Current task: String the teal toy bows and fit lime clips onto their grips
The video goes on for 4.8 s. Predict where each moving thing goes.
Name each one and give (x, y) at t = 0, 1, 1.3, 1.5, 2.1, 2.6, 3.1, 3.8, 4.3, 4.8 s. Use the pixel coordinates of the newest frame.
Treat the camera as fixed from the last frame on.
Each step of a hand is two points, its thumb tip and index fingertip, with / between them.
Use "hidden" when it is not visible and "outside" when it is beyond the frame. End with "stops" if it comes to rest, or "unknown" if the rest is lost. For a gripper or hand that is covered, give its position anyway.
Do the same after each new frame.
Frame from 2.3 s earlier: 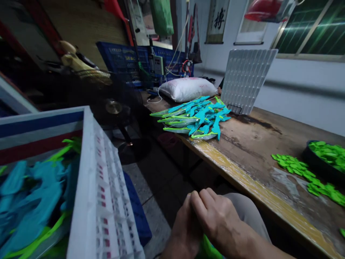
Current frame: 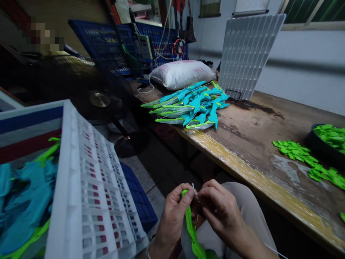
teal and lime toy bow: (194, 241) (194, 242) (194, 243) (195, 243) (197, 243) (196, 245) (196, 246) (197, 249) outside outside
white bowstring: (195, 191) (197, 205) (196, 205) (197, 196) (254, 236) (251, 235) (257, 240) (261, 241) (274, 252) (268, 246)
left hand: (194, 190)/(193, 197) (196, 196)/(195, 197) (196, 193)/(193, 198) (196, 192)/(192, 198) (197, 191)/(195, 196) (197, 192)/(193, 199) (197, 195)/(193, 198) (198, 195)/(194, 202) (196, 196)/(197, 203) (195, 193)/(195, 203)
right hand: (204, 200)/(198, 203) (198, 195)/(196, 196) (197, 203)/(194, 205) (197, 205)/(193, 210) (200, 195)/(201, 202) (201, 200)/(199, 209) (198, 206)/(194, 218) (201, 200)/(196, 208) (198, 198)/(198, 204) (199, 200)/(196, 202)

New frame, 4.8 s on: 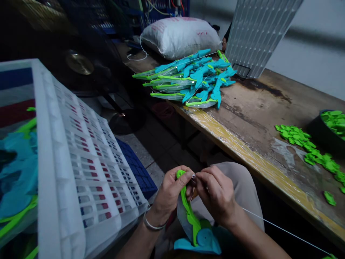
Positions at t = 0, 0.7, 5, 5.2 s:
teal and lime toy bow: hidden hidden (273, 127) (267, 148)
lime plastic clip: hidden hidden (304, 179) (305, 173)
left hand: (195, 172)/(194, 180) (195, 170)/(194, 179) (280, 134)/(264, 143) (280, 160)/(263, 156)
right hand: (198, 178)/(195, 179) (200, 178)/(196, 179) (315, 174)/(294, 170) (317, 176)/(292, 162)

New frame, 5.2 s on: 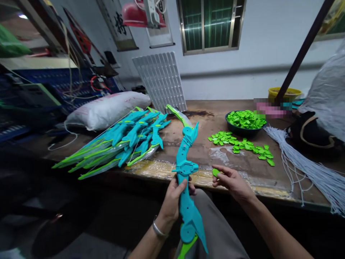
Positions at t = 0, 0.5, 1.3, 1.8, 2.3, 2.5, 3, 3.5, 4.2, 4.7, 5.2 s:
teal and lime toy bow: (184, 173) (177, 199) (180, 209) (179, 200) (167, 184) (163, 184) (160, 194) (168, 219) (171, 228) (175, 246) (178, 211)
lime plastic clip: (216, 173) (179, 196) (185, 209) (183, 200) (168, 182) (164, 182) hidden hidden hidden (173, 238) (180, 209)
lime plastic clip: hidden hidden hidden hidden hidden hidden (185, 184) (181, 201) (173, 231) hidden hidden
left hand: (190, 178)/(189, 178) (183, 203)/(183, 201) (190, 216)/(189, 217) (183, 199)/(183, 212) (168, 180)/(172, 193) (161, 179)/(167, 195) (162, 189)/(168, 201) (172, 211)/(180, 233) (177, 213)/(185, 235) (176, 226)/outside (179, 210)/(181, 217)
right hand: (216, 173)/(211, 168) (184, 196)/(180, 198) (185, 208)/(188, 200) (184, 195)/(188, 188) (221, 144)/(221, 145) (218, 145)/(217, 146) (187, 181)/(187, 181) (171, 222)/(175, 228) (172, 224)/(160, 220) outside/(179, 252) (221, 206)/(216, 198)

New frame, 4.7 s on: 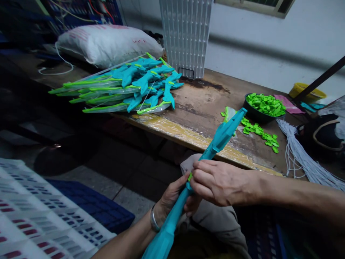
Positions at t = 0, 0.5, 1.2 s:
teal and lime toy bow: (192, 183) (193, 160) (199, 205)
lime plastic clip: (190, 177) (195, 160) (200, 212)
left hand: (191, 170)/(188, 197) (196, 159)/(193, 166) (201, 204)/(193, 209)
right hand: (197, 190)/(197, 188) (228, 168)/(225, 161) (289, 147)/(293, 148)

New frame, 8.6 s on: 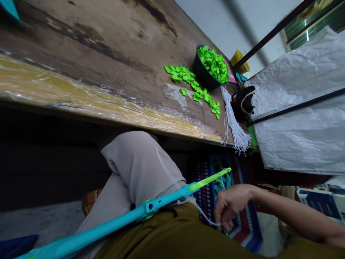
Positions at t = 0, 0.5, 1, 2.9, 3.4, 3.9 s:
white bowstring: (206, 218) (242, 156) (207, 164) hidden hidden hidden
right hand: (225, 229)/(218, 222) (261, 142)/(256, 148) (134, 115)/(137, 114) unknown

